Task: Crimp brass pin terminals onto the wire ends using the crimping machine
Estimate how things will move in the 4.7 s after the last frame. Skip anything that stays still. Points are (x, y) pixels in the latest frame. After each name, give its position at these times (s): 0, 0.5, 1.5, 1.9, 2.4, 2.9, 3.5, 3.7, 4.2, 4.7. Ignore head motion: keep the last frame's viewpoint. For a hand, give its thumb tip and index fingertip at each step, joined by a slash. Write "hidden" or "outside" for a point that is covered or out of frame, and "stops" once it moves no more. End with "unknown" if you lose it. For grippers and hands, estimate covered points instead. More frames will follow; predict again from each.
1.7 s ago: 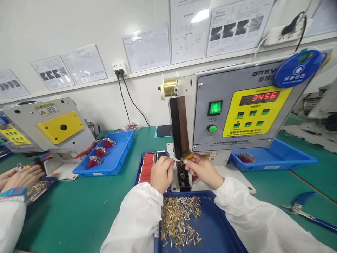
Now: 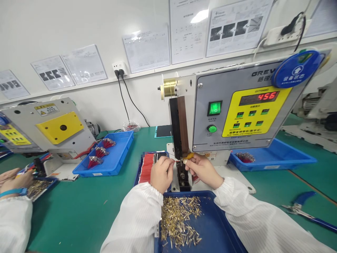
brass pin terminal: (183, 162) (183, 160) (183, 161) (183, 161) (183, 161) (183, 161) (183, 161) (183, 161) (208, 171) (205, 172)
bunch of short colored wires: (175, 161) (175, 160) (176, 160) (176, 160) (176, 160) (176, 161) (176, 161) (176, 160) (200, 172) (198, 174)
right hand: (184, 159)/(188, 163) (185, 157)/(189, 162) (184, 159)/(188, 163) (184, 159)/(188, 164) (184, 158)/(188, 163) (183, 158)/(188, 163) (183, 159)/(189, 163) (184, 158)/(189, 163) (210, 167)/(210, 169) (212, 171)/(204, 169)

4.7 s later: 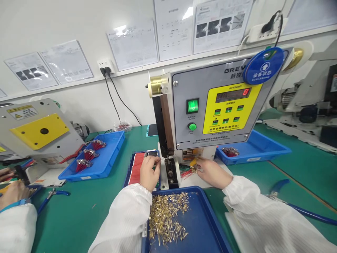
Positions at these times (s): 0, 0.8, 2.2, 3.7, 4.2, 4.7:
brass pin terminal: hidden (179, 209) (178, 198) hidden hidden (176, 156)
bunch of short colored wires: hidden hidden (154, 167) hidden hidden (155, 159)
left hand: (158, 161)/(161, 161) (158, 162)/(161, 162) (152, 167)/(153, 169) unknown
right hand: (199, 167)/(192, 165) (182, 208)/(187, 206) (182, 196)/(183, 199) unknown

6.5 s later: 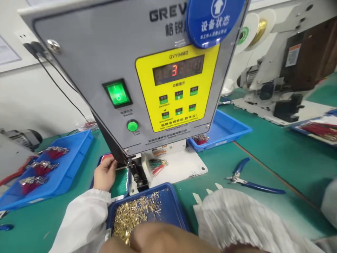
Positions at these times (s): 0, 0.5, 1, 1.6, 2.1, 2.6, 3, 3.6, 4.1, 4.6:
brass pin terminal: hidden hidden (118, 252) (132, 166) stops
left hand: (117, 161)/(119, 159) (115, 159)/(117, 158) (111, 160)/(116, 164) (118, 164)/(123, 162) (118, 169)/(124, 165) (116, 170)/(122, 165) (116, 170)/(122, 168) stops

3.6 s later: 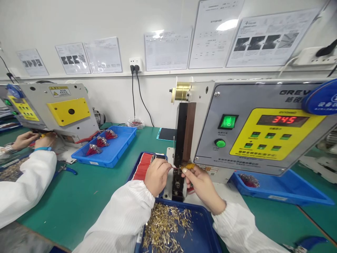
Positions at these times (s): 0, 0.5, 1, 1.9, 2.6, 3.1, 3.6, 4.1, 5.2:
brass pin terminal: (181, 169) (181, 169) (181, 169) (181, 170) (180, 170) (180, 170) (180, 169) (180, 169) (204, 183)
bunch of short colored wires: (173, 167) (173, 167) (173, 166) (173, 166) (173, 165) (173, 166) (173, 167) (173, 167) (195, 184)
right hand: (182, 167)/(184, 174) (182, 167)/(185, 174) (183, 167)/(185, 174) (182, 168)/(185, 174) (182, 168)/(185, 174) (182, 168)/(185, 174) (183, 167)/(185, 173) (182, 168)/(185, 174) (204, 180)/(208, 184)

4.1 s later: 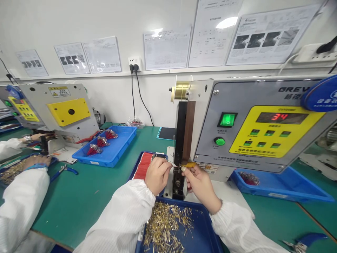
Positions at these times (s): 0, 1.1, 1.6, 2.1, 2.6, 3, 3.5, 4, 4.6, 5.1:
brass pin terminal: (180, 168) (204, 182) hidden hidden hidden hidden hidden hidden hidden hidden
bunch of short colored wires: (173, 166) (195, 182) hidden hidden hidden hidden hidden hidden hidden hidden
brass pin terminal: hidden hidden hidden (180, 223) (182, 219) (183, 215) (182, 212) (183, 212) (183, 209) (182, 209)
bunch of short colored wires: hidden hidden hidden hidden hidden (145, 157) (161, 170) (162, 170) (162, 168) (161, 166)
left hand: (169, 166)/(172, 167) (169, 168)/(172, 168) (169, 168)/(172, 169) (169, 167)/(171, 167) (142, 160)/(144, 162) (144, 159)/(146, 160) (159, 169)/(160, 172) (158, 168)/(160, 171) (159, 165)/(161, 168) (158, 163)/(159, 168)
right hand: (182, 166)/(185, 173) (205, 178)/(208, 183) (187, 199)/(192, 206) (182, 222)/(189, 224) (186, 218)/(193, 223) (186, 213)/(189, 218) (185, 211)/(187, 215) (188, 211)/(188, 214) (186, 208)/(186, 211) (187, 209)/(188, 211)

